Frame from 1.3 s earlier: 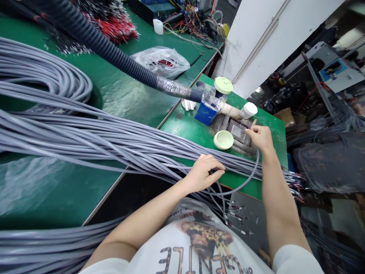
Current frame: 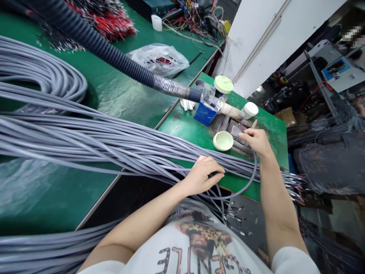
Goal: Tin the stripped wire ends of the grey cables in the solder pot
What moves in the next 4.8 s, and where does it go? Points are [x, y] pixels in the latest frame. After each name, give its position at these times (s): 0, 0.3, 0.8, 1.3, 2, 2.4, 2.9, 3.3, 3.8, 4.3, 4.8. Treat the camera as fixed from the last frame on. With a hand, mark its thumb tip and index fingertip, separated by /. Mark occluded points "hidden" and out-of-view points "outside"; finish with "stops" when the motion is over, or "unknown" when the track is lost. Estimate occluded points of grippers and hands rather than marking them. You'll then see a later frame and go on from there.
grey cable with stripped wire ends: [251, 179] [245, 181] [251, 177] [250, 174] [248, 188] [236, 187] [238, 199] [236, 206] [233, 207] [233, 209] [229, 206]
left hand: [224, 175]/[224, 175] [223, 175]/[224, 176] [223, 175]/[224, 176] [223, 174]/[224, 175] [232, 170]/[232, 163] [228, 164]/[228, 168] [236, 179]/[241, 177] [243, 189]/[243, 190] [236, 190]/[239, 190] [232, 186]/[235, 192] [227, 175]/[231, 173]
right hand: [240, 134]/[249, 141] [225, 139]/[232, 146] [241, 133]/[247, 140] [244, 132]/[246, 138] [241, 155]/[245, 166] [228, 181]/[226, 188] [235, 182]/[232, 191] [240, 175]/[239, 181] [254, 180]/[250, 177] [235, 176]/[231, 176] [235, 191]/[230, 185]

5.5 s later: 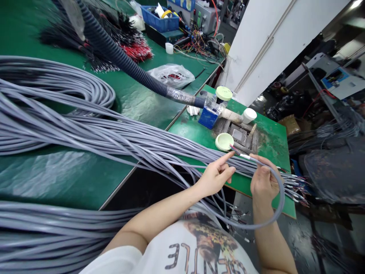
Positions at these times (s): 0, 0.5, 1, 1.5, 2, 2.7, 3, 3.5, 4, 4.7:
grey cable with stripped wire ends: [281, 186] [275, 177] [252, 168] [247, 168] [247, 168] [258, 154] [256, 152] [256, 147] [257, 148] [256, 158]
left hand: [237, 169]/[235, 152] [233, 177]/[235, 164] [209, 156]/[211, 151] stops
right hand: [264, 166]/[254, 160] [255, 148]/[250, 145] [238, 135]/[236, 135] [232, 134]/[230, 134] [233, 135]/[231, 135] [259, 124]/[257, 129] [255, 123]/[254, 129] [254, 122]/[253, 128] [254, 122]/[252, 128] [247, 128]/[246, 128]

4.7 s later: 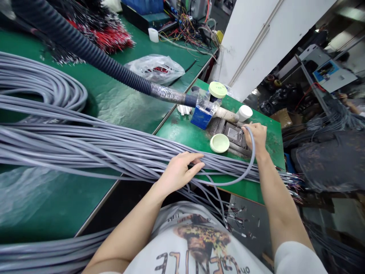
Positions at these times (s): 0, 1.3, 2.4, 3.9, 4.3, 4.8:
grey cable with stripped wire ends: [252, 160] [233, 212] [236, 218] [238, 204] [244, 198] [248, 177]
left hand: [203, 164]/[205, 157] [231, 195]/[227, 199] [222, 181]/[223, 180] [231, 180]/[227, 182] [227, 174]/[226, 172] [218, 168]/[220, 163]
right hand: [243, 128]/[242, 128] [228, 202]/[225, 213] [229, 200]/[223, 211] [232, 179]/[229, 178] [238, 166]/[237, 172] [240, 136]/[243, 141]

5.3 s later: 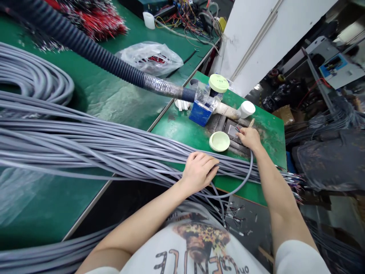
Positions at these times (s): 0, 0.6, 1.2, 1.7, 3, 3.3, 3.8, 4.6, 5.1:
grey cable with stripped wire ends: [248, 175] [256, 193] [257, 207] [258, 212] [255, 211] [254, 211] [255, 217] [254, 230] [242, 222]
left hand: [217, 168]/[219, 163] [217, 168]/[219, 164] [218, 168]/[219, 165] [217, 169]/[219, 165] [218, 168]/[219, 164] [218, 168]/[219, 164] [218, 169]/[219, 165] [234, 193]/[228, 193] [233, 194]/[226, 194]
right hand: [237, 133]/[241, 137] [239, 155]/[239, 165] [235, 172]/[238, 182] [235, 178]/[238, 188] [235, 179]/[236, 193] [236, 179]/[237, 193] [236, 184]/[237, 199] [226, 201]/[228, 213] [226, 207]/[231, 191]

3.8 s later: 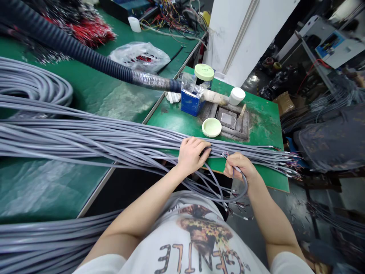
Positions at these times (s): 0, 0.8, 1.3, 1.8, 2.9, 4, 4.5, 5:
grey cable with stripped wire ends: [246, 185] [243, 194] [234, 190] [236, 189] [231, 164] [241, 156] [240, 156] hidden
left hand: [210, 149]/[211, 146] [223, 164]/[219, 166] [222, 166]/[217, 168] [226, 162]/[222, 166] [200, 145]/[202, 143] [200, 145]/[202, 142] [201, 144]/[202, 142] [207, 151]/[209, 148]
right hand: [227, 158]/[230, 173] [217, 173]/[222, 185] [220, 182]/[223, 166] [230, 169]/[230, 169] [211, 127]/[218, 131] [232, 116]/[237, 121] [231, 116]/[234, 120] unknown

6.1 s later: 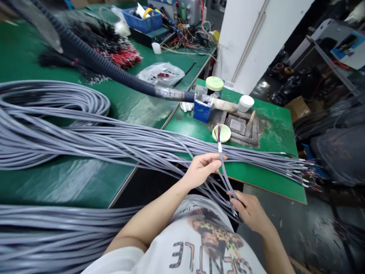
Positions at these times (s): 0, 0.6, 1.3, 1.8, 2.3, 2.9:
grey cable with stripped wire ends: [226, 180] [227, 182] [221, 184] [229, 181] [238, 187] [262, 170]
left hand: [221, 162]/[226, 158] [224, 165]/[224, 162] [211, 159]/[214, 160] [223, 164]/[221, 165] [228, 165]/[225, 166] [227, 158]/[228, 152]
right hand: [234, 200]/[227, 196] [223, 182]/[220, 188] [218, 187]/[217, 194] [222, 178]/[224, 165] [230, 165]/[231, 169] [238, 133]/[243, 139]

